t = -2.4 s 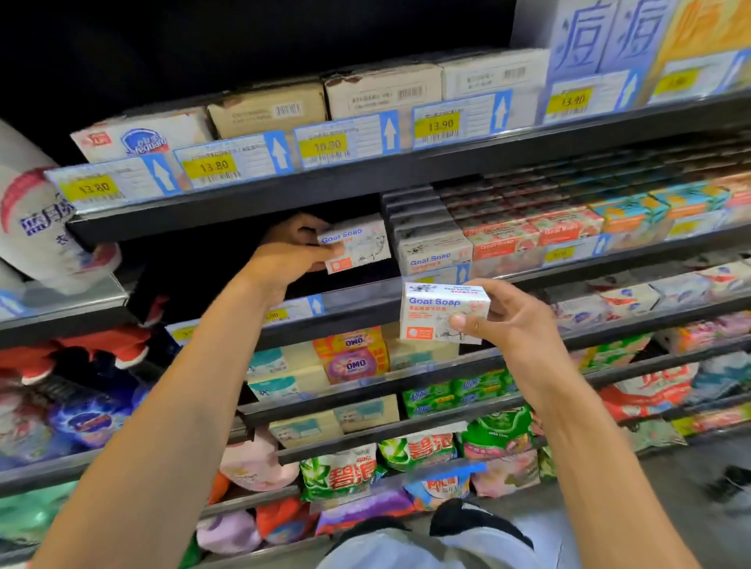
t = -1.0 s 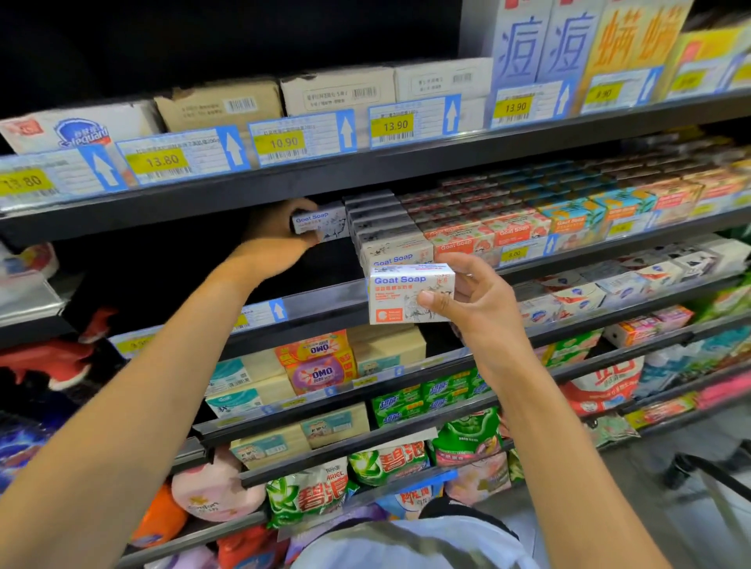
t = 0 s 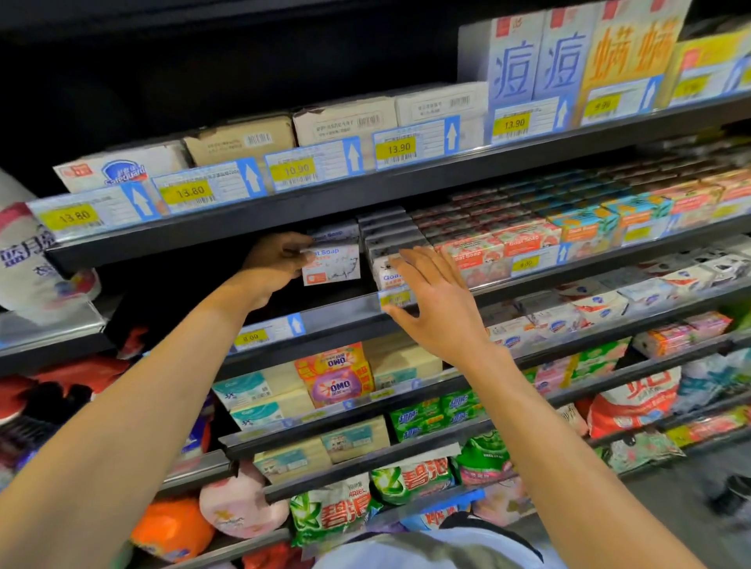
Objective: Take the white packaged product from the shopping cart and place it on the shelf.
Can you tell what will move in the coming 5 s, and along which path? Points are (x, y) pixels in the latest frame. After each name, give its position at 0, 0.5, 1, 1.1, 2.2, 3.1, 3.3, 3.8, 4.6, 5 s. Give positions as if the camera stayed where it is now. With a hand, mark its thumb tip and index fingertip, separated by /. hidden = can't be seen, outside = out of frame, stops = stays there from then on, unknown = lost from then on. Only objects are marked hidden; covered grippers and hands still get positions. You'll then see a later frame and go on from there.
white Goat Soap box: (331, 263) (337, 256) (337, 249) stops
left hand: (309, 259)/(310, 246) (319, 258)/(315, 242) (319, 249)/(317, 234) (320, 248)/(318, 234) (499, 367)/(489, 312) outside outside outside outside outside
right hand: (388, 302)/(397, 260) (390, 302)/(396, 260) (392, 303)/(395, 261) (393, 304)/(396, 261) (575, 365)/(601, 312) outside outside outside outside outside

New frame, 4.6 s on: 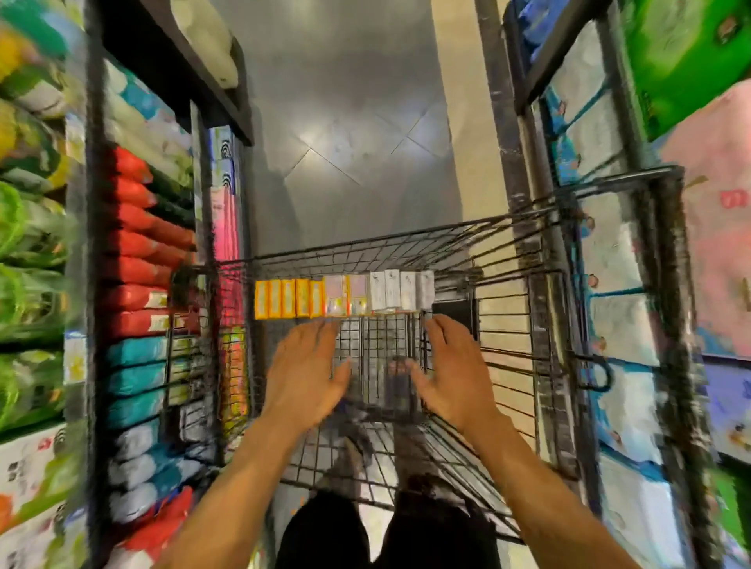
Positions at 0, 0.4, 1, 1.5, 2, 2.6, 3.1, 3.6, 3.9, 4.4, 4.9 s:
white Goat Soap box: (378, 291) (378, 291) (371, 292) (304, 316) (164, 415) outside outside outside outside hidden hidden
white Goat Soap box: (392, 290) (392, 290) (388, 291) (357, 323) (294, 414) (262, 516) outside outside outside outside hidden
left hand: (351, 357)/(334, 318) (370, 320)/(362, 285) (379, 312)/(364, 274) (326, 331)/(297, 301) (161, 406)/(185, 368) outside/(85, 555) outside outside outside unknown
right hand: (410, 363)/(430, 319) (394, 316)/(405, 281) (387, 311)/(392, 270) (341, 340)/(362, 291) (268, 436)/(287, 365) (233, 541)/(255, 478) outside outside outside outside unknown

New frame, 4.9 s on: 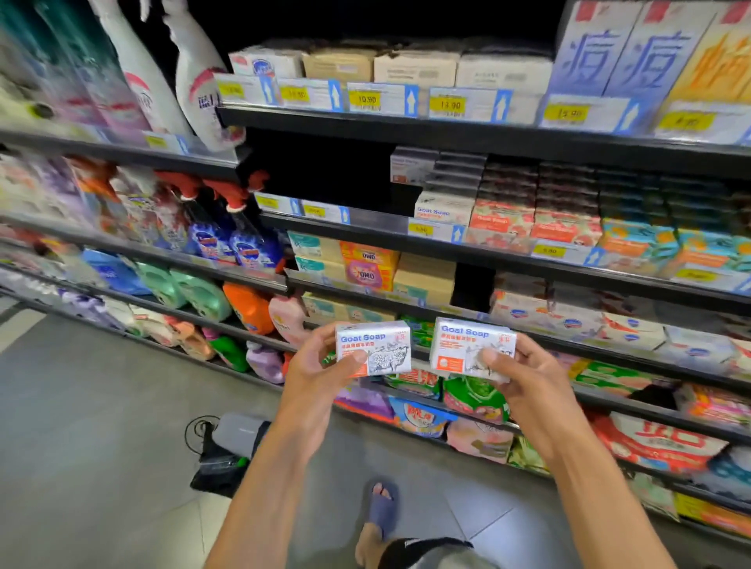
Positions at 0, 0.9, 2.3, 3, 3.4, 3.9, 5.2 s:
white Goat Soap box: (373, 348) (367, 185) (407, 177) (373, 153) (373, 153) (373, 153) hidden
white Goat Soap box: (473, 350) (437, 244) (423, 260) (393, 210) (383, 176) (394, 186) (395, 180)
left hand: (366, 357)/(352, 331) (360, 190)/(354, 173) (397, 183)/(394, 158) (375, 208)/(382, 189) (366, 173)/(371, 153) (382, 190)/(383, 171) (353, 287)/(363, 258)
right hand: (483, 358)/(480, 337) (446, 248)/(456, 236) (428, 264)/(441, 252) (404, 213)/(422, 195) (418, 219)/(432, 194) (414, 229)/(429, 197) (416, 308)/(432, 279)

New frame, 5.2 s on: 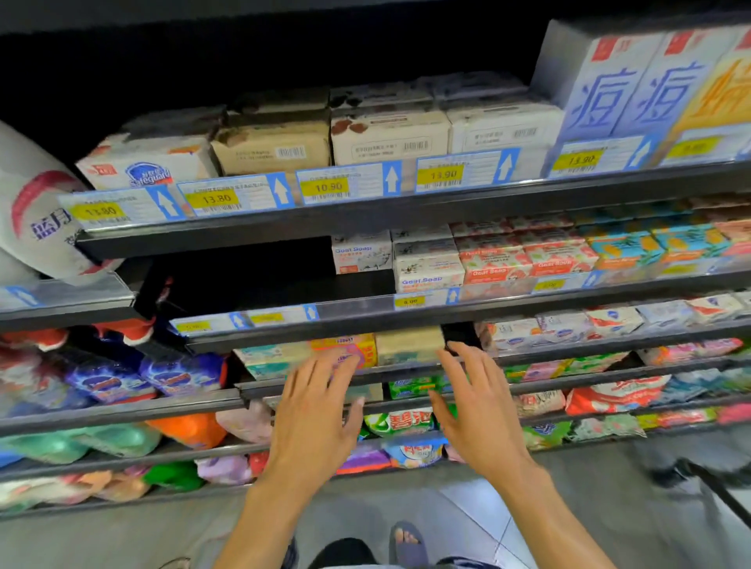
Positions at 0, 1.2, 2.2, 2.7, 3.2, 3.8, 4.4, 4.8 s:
left hand: (359, 402)/(356, 360) outside outside outside outside outside outside outside
right hand: (436, 394)/(442, 354) outside outside outside outside outside outside outside

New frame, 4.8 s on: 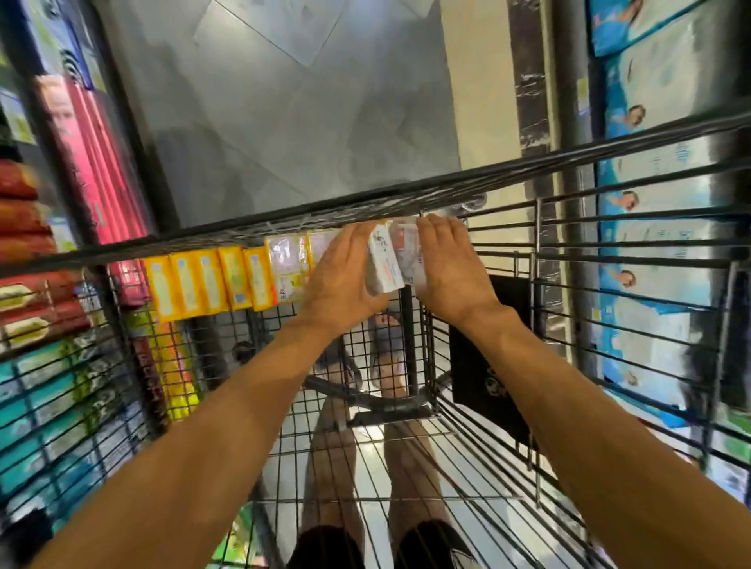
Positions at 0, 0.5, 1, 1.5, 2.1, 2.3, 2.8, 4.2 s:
white Goat Soap box: (384, 258) (280, 358) outside hidden outside outside outside hidden
white Goat Soap box: (413, 252) (375, 331) (377, 503) outside outside outside outside outside
left hand: (396, 294)/(375, 225) (318, 403)/(262, 306) outside outside outside outside outside outside
right hand: (412, 279)/(420, 216) (387, 399)/(383, 292) outside/(390, 485) unknown

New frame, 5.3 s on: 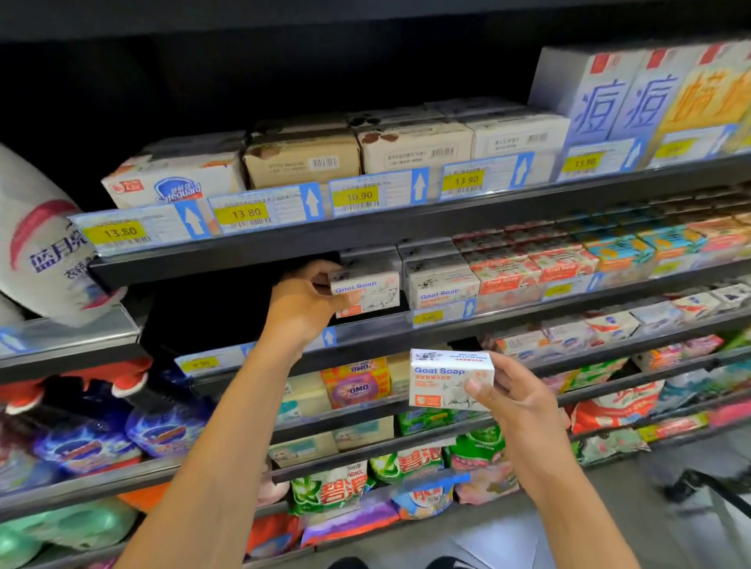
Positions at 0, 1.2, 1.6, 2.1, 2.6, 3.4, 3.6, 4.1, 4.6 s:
white Goat Soap box: (365, 291) (377, 291) (376, 280) (376, 280) (376, 280) (376, 280) (376, 280) (376, 280) hidden
white Goat Soap box: (452, 379) (446, 378) (413, 349) (371, 295) (383, 304) (380, 306) (380, 306) (380, 306) hidden
left hand: (356, 296)/(343, 272) (367, 303)/(344, 279) (391, 361)/(388, 327) (351, 303)/(345, 275) (362, 311)/(358, 283) (349, 344)/(347, 298) (354, 376)/(359, 332) (488, 488)/(489, 439) outside
right hand: (469, 386)/(469, 360) (461, 384)/(460, 358) (431, 352)/(429, 322) (431, 322)/(437, 287) (431, 316)/(430, 287) (443, 324)/(430, 289) (454, 350)/(446, 309) (580, 528)/(598, 479) outside

